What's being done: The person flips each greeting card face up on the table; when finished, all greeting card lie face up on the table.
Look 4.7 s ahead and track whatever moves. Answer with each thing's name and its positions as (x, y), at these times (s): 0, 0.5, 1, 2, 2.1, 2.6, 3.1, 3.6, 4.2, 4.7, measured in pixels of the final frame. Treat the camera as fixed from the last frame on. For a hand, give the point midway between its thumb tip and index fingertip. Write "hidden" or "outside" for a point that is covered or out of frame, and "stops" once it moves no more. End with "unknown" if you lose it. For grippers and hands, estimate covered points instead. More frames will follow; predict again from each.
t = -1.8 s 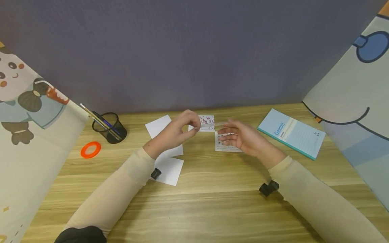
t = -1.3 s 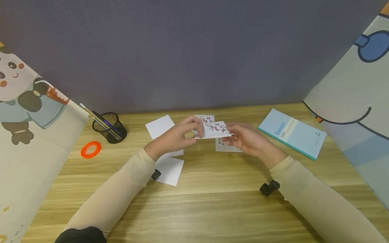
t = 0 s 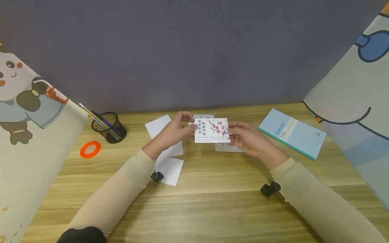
plum blossom greeting card: (211, 131) (209, 134) (205, 145) (205, 157) (205, 157) (205, 159) (206, 159) (206, 159) (202, 160) (202, 160)
left hand: (196, 120) (196, 127) (195, 135) (197, 146) (197, 146) (196, 147) (197, 148) (196, 143) (173, 129) (157, 126)
right hand: (228, 129) (227, 133) (223, 147) (224, 163) (225, 163) (225, 163) (226, 162) (226, 160) (212, 135) (196, 123)

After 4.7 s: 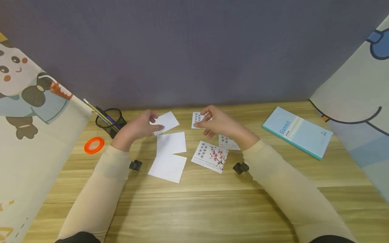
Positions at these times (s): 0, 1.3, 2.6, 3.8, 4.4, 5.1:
left hand: (160, 123) (154, 123) (155, 126) (153, 125) (151, 120) (151, 118)
right hand: (200, 120) (180, 121) (176, 120) stops

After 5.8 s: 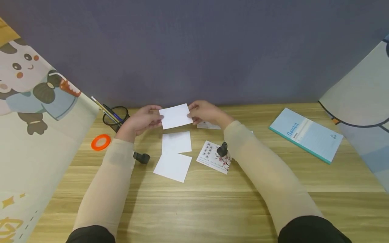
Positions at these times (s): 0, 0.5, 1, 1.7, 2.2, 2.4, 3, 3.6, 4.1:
plum blossom greeting card: (176, 116) (183, 112) (188, 106) (194, 106) (197, 114) (200, 116) (200, 122) (200, 124) (200, 120)
left hand: (163, 112) (169, 109) (174, 105) (181, 109) (186, 121) (187, 125) (188, 132) (187, 131) (179, 111)
right hand: (189, 113) (199, 109) (207, 106) (210, 102) (212, 105) (212, 108) (211, 118) (213, 118) (214, 116)

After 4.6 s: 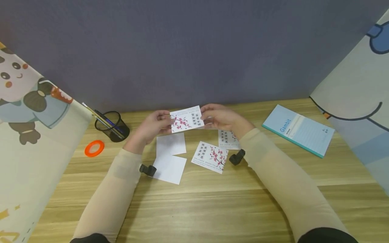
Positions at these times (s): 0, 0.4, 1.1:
plum blossom greeting card: (187, 119) (182, 119) (174, 119)
left hand: (172, 116) (168, 116) (161, 114)
right hand: (202, 116) (196, 117) (188, 116)

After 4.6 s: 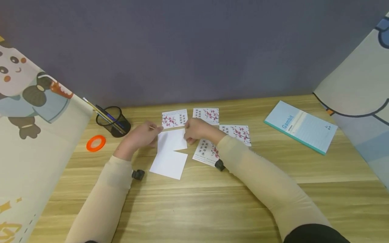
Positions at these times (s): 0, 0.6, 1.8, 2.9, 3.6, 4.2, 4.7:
plum blossom greeting card: (172, 140) (172, 141) (172, 144) (172, 141) (175, 136) (176, 128) (177, 121)
left hand: (160, 128) (161, 127) (160, 130) (159, 132) (162, 130) (163, 124) (163, 116)
right hand: (186, 132) (186, 134) (184, 139) (187, 135) (188, 132) (190, 122) (194, 115)

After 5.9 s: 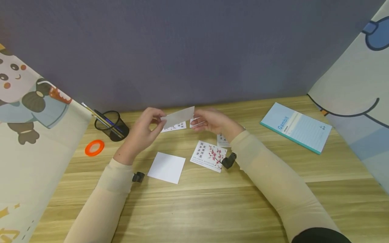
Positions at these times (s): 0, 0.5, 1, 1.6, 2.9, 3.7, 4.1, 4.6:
plum blossom greeting card: (178, 117) (181, 121) (180, 126) (179, 123) (175, 136) (177, 142) stops
left hand: (165, 119) (167, 127) (166, 137) (169, 131) (162, 131) (163, 134) (163, 135) (162, 140)
right hand: (194, 116) (193, 117) (193, 121) (193, 120) (187, 131) (191, 137) stops

